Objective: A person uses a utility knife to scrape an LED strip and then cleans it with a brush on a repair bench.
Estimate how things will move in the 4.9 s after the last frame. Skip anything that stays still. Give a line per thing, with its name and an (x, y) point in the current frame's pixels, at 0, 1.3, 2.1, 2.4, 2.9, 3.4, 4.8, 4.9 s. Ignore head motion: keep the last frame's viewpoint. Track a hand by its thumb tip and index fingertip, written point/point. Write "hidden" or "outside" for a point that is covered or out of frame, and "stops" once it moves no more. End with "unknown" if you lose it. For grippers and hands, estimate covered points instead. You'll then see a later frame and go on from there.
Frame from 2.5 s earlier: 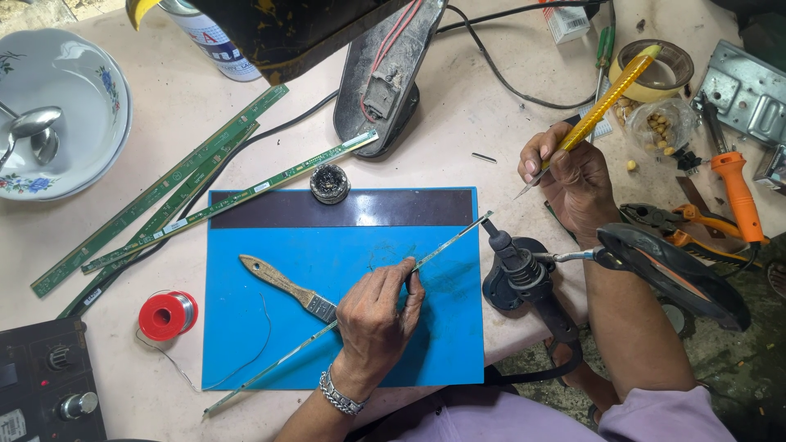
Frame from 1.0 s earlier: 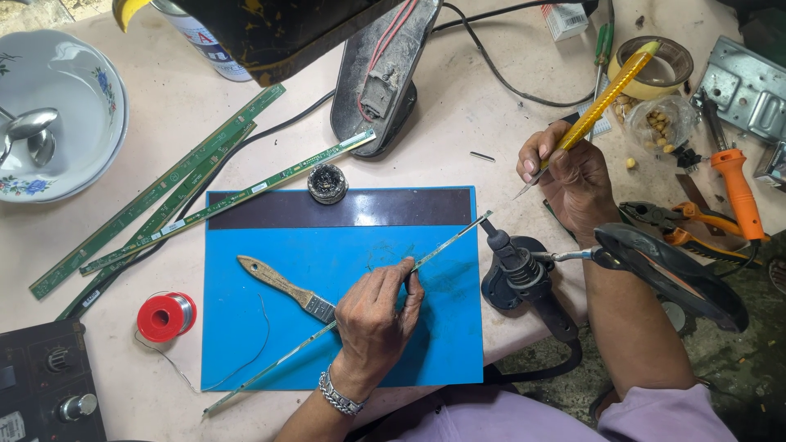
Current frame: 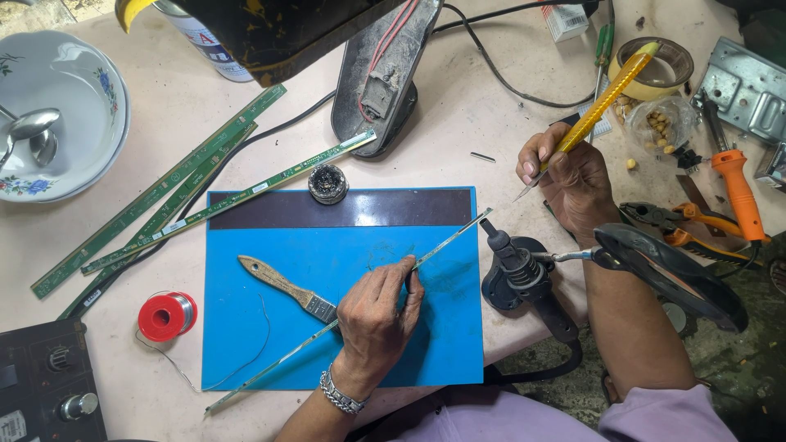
left hand: (417, 273)/(412, 259) (414, 275)/(416, 260) (414, 275)/(416, 260) (417, 276)/(418, 261) (418, 277)/(418, 263) (415, 276)/(416, 261) (401, 281)/(405, 261) (393, 285)/(401, 261)

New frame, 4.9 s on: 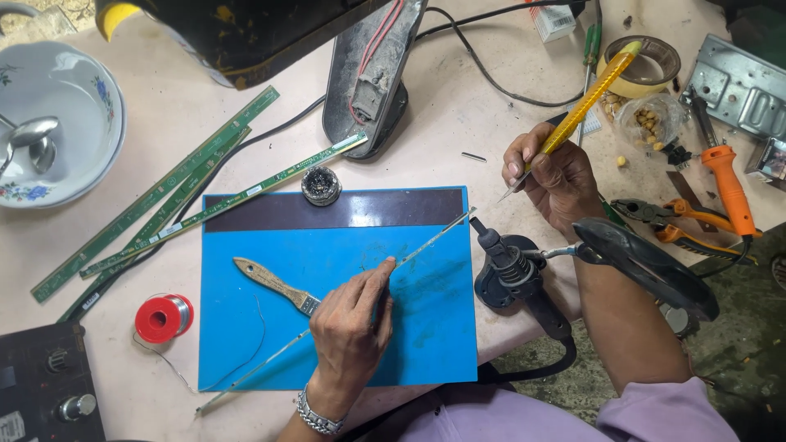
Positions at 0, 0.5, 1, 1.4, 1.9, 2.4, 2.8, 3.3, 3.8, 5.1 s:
yellow utility knife: (570, 122) (564, 125) (559, 126) (554, 125) (551, 126) (551, 125) (546, 126) (541, 129) (539, 129) (564, 124)
right hand: (535, 166)/(528, 159) (530, 168)/(525, 162) (525, 169)/(520, 164) (517, 171)/(512, 165) (516, 169)/(510, 164) (517, 169)/(511, 163) (512, 170)/(506, 166) (503, 176)/(502, 168) (501, 178)/(500, 171) (545, 140)/(527, 145)

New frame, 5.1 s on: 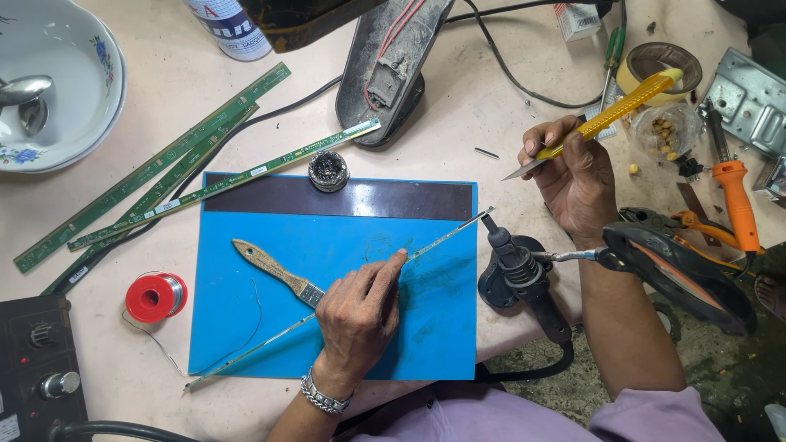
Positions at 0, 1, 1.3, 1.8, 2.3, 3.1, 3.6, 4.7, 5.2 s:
thin white LED strip: (339, 297) (338, 298) (338, 298) (339, 297) (345, 294) (350, 291) (354, 290) (361, 288) (362, 288)
left hand: (393, 272)/(402, 251) (392, 273)/(402, 251) (393, 272)/(402, 251) (394, 272)/(402, 251) (397, 270)/(408, 248) (397, 267)/(412, 244) (398, 267)/(414, 244) (405, 264)/(422, 240) (415, 266)/(417, 249)

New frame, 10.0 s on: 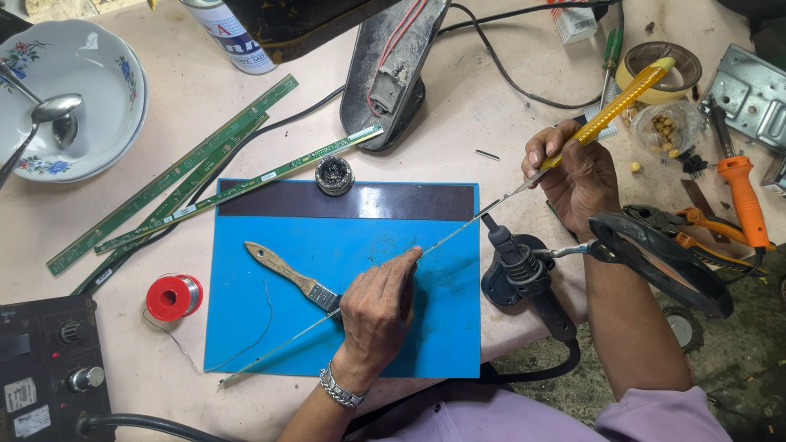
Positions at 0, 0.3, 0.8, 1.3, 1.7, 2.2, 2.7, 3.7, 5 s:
yellow utility knife: (593, 126) (591, 126) (590, 126) (587, 126) (582, 128) (578, 127) (577, 127) (570, 128) (564, 131)
thin white LED strip: (364, 289) (362, 290) (359, 291) (356, 294) (354, 295) stops
right hand: (569, 148)/(554, 152) (569, 149)/(554, 153) (566, 148)/(552, 152) (563, 149)/(548, 153) (556, 150)/(543, 155) (553, 152)/(539, 156) (549, 153)/(537, 156) (539, 157)/(529, 161) (531, 163)/(522, 169)

